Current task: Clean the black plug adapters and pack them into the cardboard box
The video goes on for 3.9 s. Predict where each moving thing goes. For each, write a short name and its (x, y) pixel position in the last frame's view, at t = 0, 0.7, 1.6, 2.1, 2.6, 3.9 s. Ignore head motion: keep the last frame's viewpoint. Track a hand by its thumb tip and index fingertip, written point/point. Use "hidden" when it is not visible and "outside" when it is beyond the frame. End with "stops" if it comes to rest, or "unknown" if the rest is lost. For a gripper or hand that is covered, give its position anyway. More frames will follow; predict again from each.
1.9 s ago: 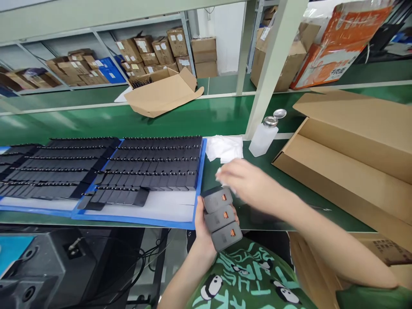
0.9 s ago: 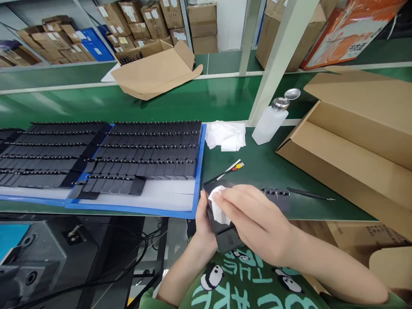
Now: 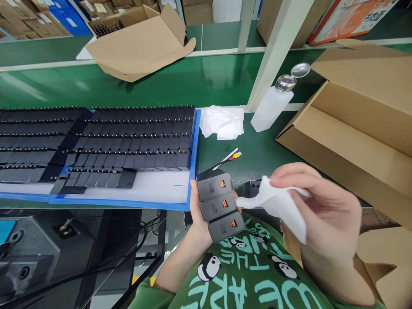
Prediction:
bunch of three black plug adapters: (220, 207) (225, 189) (226, 193) (226, 186) (215, 189) (209, 192)
small white wiping cloth: (280, 204) (214, 220) (267, 257) (223, 204) (238, 205) (269, 167)
left hand: (193, 180)/(227, 187) (203, 176)/(228, 185) (205, 172)/(233, 178) (206, 169)/(232, 182) (191, 172)/(224, 178) (218, 204)/(207, 175)
right hand: (280, 193)/(274, 188) (236, 229)/(220, 228) (273, 228)/(259, 237) (227, 229)/(222, 224) (252, 216)/(244, 206) (299, 188)/(293, 161)

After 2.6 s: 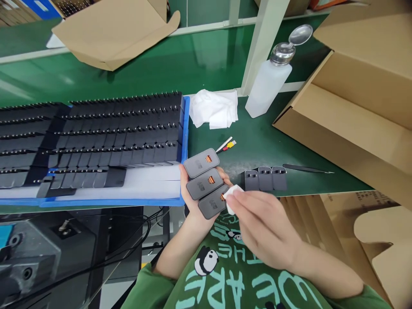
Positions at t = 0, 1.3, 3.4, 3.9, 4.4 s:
bunch of three black plug adapters: (206, 183) (194, 195) (374, 73) (328, 78) hidden
small white wiping cloth: (232, 197) (266, 155) stops
left hand: (180, 165)/(215, 171) (208, 199)/(194, 169) unknown
right hand: (246, 209)/(235, 200) (297, 177)/(291, 146) (365, 86)/(406, 36) (320, 96)/(343, 59) unknown

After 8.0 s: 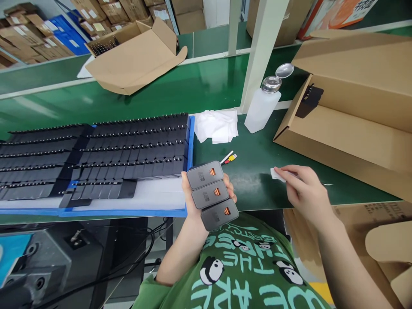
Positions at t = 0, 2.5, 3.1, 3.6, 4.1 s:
bunch of three black plug adapters: (212, 195) hidden hidden (296, 121) (296, 121)
bunch of three black plug adapters: hidden (119, 192) (119, 192) (149, 188) (156, 186)
bunch of three black plug adapters: hidden (48, 209) (75, 201) (87, 201) (102, 196)
left hand: (183, 172)/(220, 174) (162, 205)/(150, 182) (79, 199)/(85, 186) (124, 204)/(117, 180) (135, 204)/(127, 179)
right hand: (292, 179)/(278, 170) (216, 171)/(221, 126) (139, 206)/(145, 180) (155, 199)/(164, 177) (157, 196)/(158, 176)

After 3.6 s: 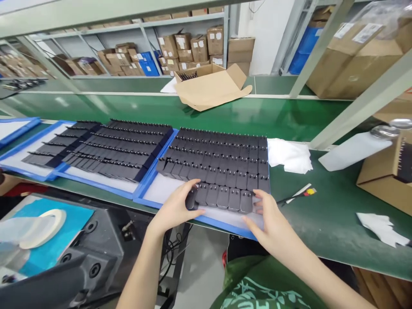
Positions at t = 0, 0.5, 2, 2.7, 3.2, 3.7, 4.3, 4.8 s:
bunch of three black plug adapters: (235, 200) (237, 200) (246, 204) (362, 210) (358, 189) stops
bunch of three black plug adapters: (203, 196) (211, 195) (265, 226) (390, 223) (358, 195) (356, 199) (362, 199) (368, 207)
left hand: (201, 210)/(200, 182) (212, 213)/(211, 183) (237, 214)/(247, 199) (362, 227)/(341, 199) (341, 200)/(325, 178) (344, 202)/(327, 180) (345, 201)/(326, 179) (345, 208)/(330, 183)
right hand: (247, 214)/(252, 192) (240, 212)/(238, 189) (251, 218)/(252, 196) (365, 223)/(356, 198) (390, 225)/(369, 211) outside (358, 214)/(345, 213) outside

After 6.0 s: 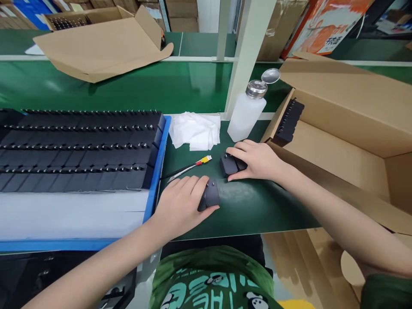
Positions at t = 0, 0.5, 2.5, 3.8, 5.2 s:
black tweezers: (289, 194) (289, 194) (283, 179) (242, 175) (247, 172)
bunch of three black plug adapters: (234, 163) (235, 216) (245, 214) stops
bunch of three black plug adapters: (208, 195) (200, 214) (197, 211) stops
left hand: (215, 203)/(206, 179) (209, 235)/(204, 195) (220, 237)/(229, 228) (242, 246)/(237, 222) (229, 230)/(237, 228)
right hand: (228, 178)/(227, 150) (228, 231)/(234, 196) (268, 173)/(256, 166) (215, 187)/(212, 187) (219, 186)/(218, 187)

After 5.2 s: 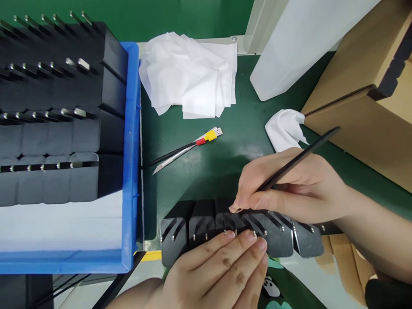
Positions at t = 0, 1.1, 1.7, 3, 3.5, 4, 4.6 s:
black tweezers: (293, 165) (227, 177) (222, 189) (222, 190) outside outside outside
left hand: (258, 270)/(268, 259) (237, 301)/(254, 274) (236, 297)/(253, 275) (239, 287)/(253, 272) (207, 302)/(227, 273) (213, 298)/(229, 268) (203, 291)/(225, 272)
right hand: (246, 207)/(244, 211) (210, 214)/(217, 191) (221, 216)/(223, 207) (225, 210)/(220, 216) outside/(288, 253) (259, 289)/(230, 278) (258, 279)/(232, 274)

